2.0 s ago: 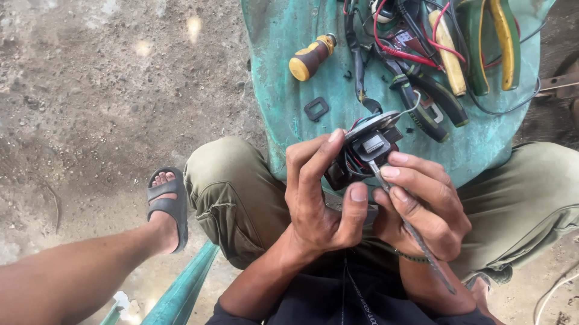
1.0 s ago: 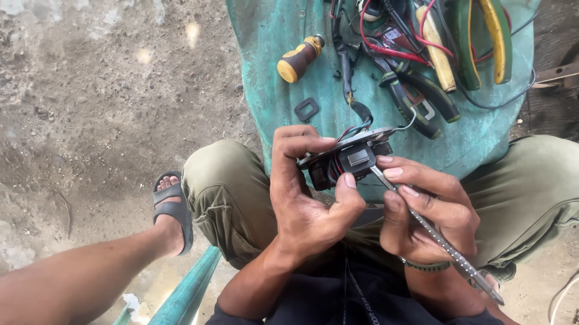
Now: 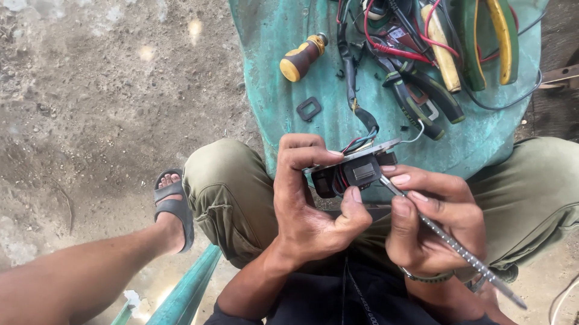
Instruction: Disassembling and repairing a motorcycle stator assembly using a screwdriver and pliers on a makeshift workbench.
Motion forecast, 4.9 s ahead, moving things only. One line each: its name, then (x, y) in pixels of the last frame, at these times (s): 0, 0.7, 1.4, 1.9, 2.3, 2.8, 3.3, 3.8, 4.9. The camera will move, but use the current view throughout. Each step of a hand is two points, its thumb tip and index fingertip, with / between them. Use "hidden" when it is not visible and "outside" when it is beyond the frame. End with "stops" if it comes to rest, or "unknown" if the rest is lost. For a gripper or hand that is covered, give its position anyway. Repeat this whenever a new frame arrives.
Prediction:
round motorcycle stator with copper coils: (353, 170) (356, 178) (351, 178) (351, 175) (351, 169) (362, 163) (356, 164) (361, 159) (383, 152)
long metal screwdriver shaft: (452, 242) (457, 202) (438, 202) (442, 206) (438, 232) (461, 190) (456, 180) (461, 178) (462, 237)
black rectangular plastic coil frame: (362, 172) (362, 183) (357, 184) (357, 178) (359, 171) (371, 163) hidden hidden hidden
left hand: (351, 191)/(331, 159) (348, 200)/(335, 165) (346, 198)/(330, 165) (351, 193)/(328, 162) (351, 190)/(327, 158) (361, 181)/(350, 143) (315, 162)/(348, 145) (321, 139)/(317, 158) (347, 137)/(342, 159)
right hand: (403, 199)/(423, 201) (406, 189)/(420, 183) (400, 192)/(417, 191) (401, 190)/(417, 190) (399, 196)/(415, 199) (413, 165)/(421, 166) (394, 157)/(404, 155) (393, 152)/(407, 152) (396, 196)/(413, 192)

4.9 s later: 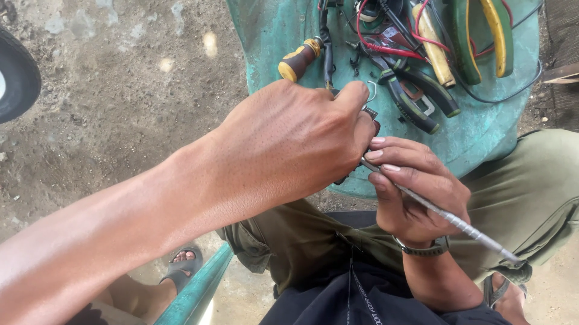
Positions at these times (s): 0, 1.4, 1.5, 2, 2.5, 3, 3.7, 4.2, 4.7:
round motorcycle stator with copper coils: (366, 135) (369, 147) (373, 147) (370, 159) (369, 150) (362, 163) (365, 146) (366, 137) (363, 138)
long metal screwdriver shaft: (441, 212) (450, 223) (431, 231) (410, 242) (427, 238) (438, 235) (455, 191) (439, 178) (439, 181)
left hand: (332, 122)/(328, 144) (363, 124)/(325, 138) (362, 121)/(330, 135) (361, 122)/(336, 137) (368, 133)/(330, 137) (315, 139)/(324, 156) (331, 144)/(338, 137) (337, 142)/(344, 127) (345, 145)/(345, 128)
right hand: (377, 176)/(393, 171) (381, 170)/(390, 169) (373, 173)/(387, 171) (368, 175)/(376, 171) (378, 181)/(386, 182) (377, 188)/(389, 184) (401, 165)/(415, 163) (396, 163)/(413, 159) (392, 167)/(405, 162)

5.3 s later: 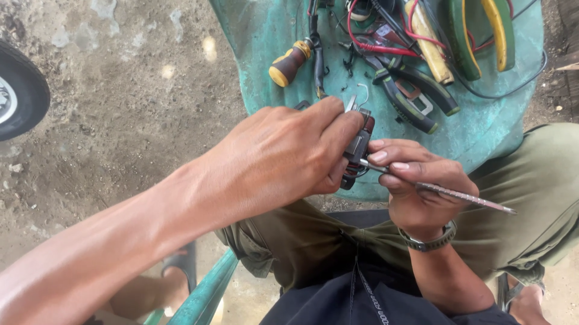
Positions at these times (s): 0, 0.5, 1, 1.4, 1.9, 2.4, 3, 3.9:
long metal screwdriver shaft: (437, 188) (428, 207) (422, 233) (401, 236) (413, 229) (408, 234) (452, 192) (436, 168)
black rectangular plastic coil frame: (358, 145) (359, 142) (362, 134) (367, 136) (362, 134) (359, 135) (350, 144) (353, 141)
left hand: (327, 152)/(343, 131) (333, 149)/(346, 131) (342, 170)/(331, 146) (355, 177)/(337, 137) (353, 168)/(329, 136) (343, 155)/(325, 138) (325, 163)/(351, 131) (331, 150)/(348, 125)
right hand: (388, 176)/(401, 170) (379, 181)/(399, 183) (362, 179)/(380, 179) (365, 183)/(374, 185) (377, 186)/(388, 186) (371, 186)/(380, 183) (393, 162)/(412, 161) (392, 156)/(407, 151)

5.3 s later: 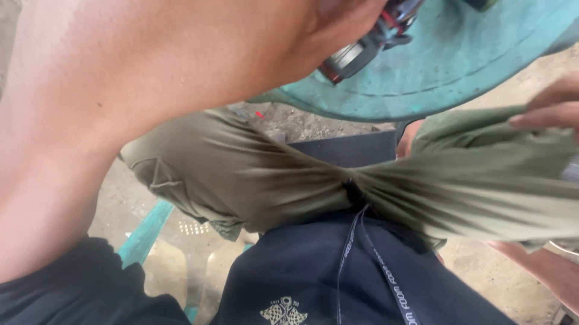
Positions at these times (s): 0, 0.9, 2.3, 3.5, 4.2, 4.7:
round motorcycle stator with copper coils: (371, 41) outside outside outside outside outside
black rectangular plastic coil frame: hidden hidden (420, 50) (414, 38) stops
left hand: (340, 50)/(360, 47) outside outside outside outside outside
right hand: (559, 132)/(514, 119) (414, 94)/(409, 91) (431, 50)/(445, 65) (474, 6)/outside outside outside

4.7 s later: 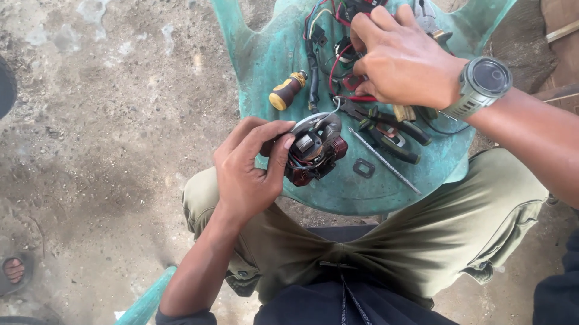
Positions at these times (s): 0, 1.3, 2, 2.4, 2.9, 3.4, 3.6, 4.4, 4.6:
round motorcycle stator with copper coils: (314, 148) (322, 139) (321, 157) (314, 163) (326, 150) (326, 151) (324, 152) (324, 153) (337, 165)
black and green cutting pliers: (387, 128) (387, 128) (387, 128) (387, 128) (387, 132) (386, 134) (390, 134) (403, 151) (381, 151)
small plastic bag with red frames: hidden (382, 98) (354, 103) stops
left hand: (287, 134)/(291, 127) (301, 108)/(308, 106) (283, 155)/(283, 148) (279, 100)/(273, 91) (295, 81)/(280, 67) (331, 187)/(332, 115) (320, 197)/(331, 117) (330, 192)/(332, 119) (340, 202)/(347, 130)
right hand: (361, 90)/(372, 77) (368, 108)/(380, 107) (323, 192)/(334, 129) (319, 189)/(319, 132) (347, 171)/(345, 101) (382, 152)/(393, 124) (386, 148)/(401, 135) (398, 177)/(421, 171) (387, 176)/(405, 175)

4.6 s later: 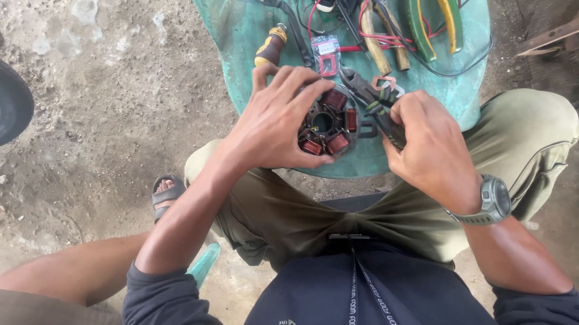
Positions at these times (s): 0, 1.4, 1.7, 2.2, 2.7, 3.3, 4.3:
long metal screwdriver shaft: (364, 104) (390, 124) (385, 119) (379, 118) (379, 114) (376, 115) (375, 117)
black and green cutting pliers: (375, 105) (487, 136) (487, 123) (482, 121) (476, 136) (456, 133) (425, 65)
left hand: (334, 162)/(331, 83) (418, 121)/(429, 104) (412, 115)/(421, 96) (408, 111)/(411, 100) (405, 108)/(407, 103) (397, 111)/(407, 99) (400, 110)/(403, 106)
right hand: (384, 131)/(402, 126) (457, 136)/(506, 102) (443, 123)/(487, 96) (433, 119)/(477, 97) (461, 154)/(488, 131) (453, 159)/(460, 131) outside

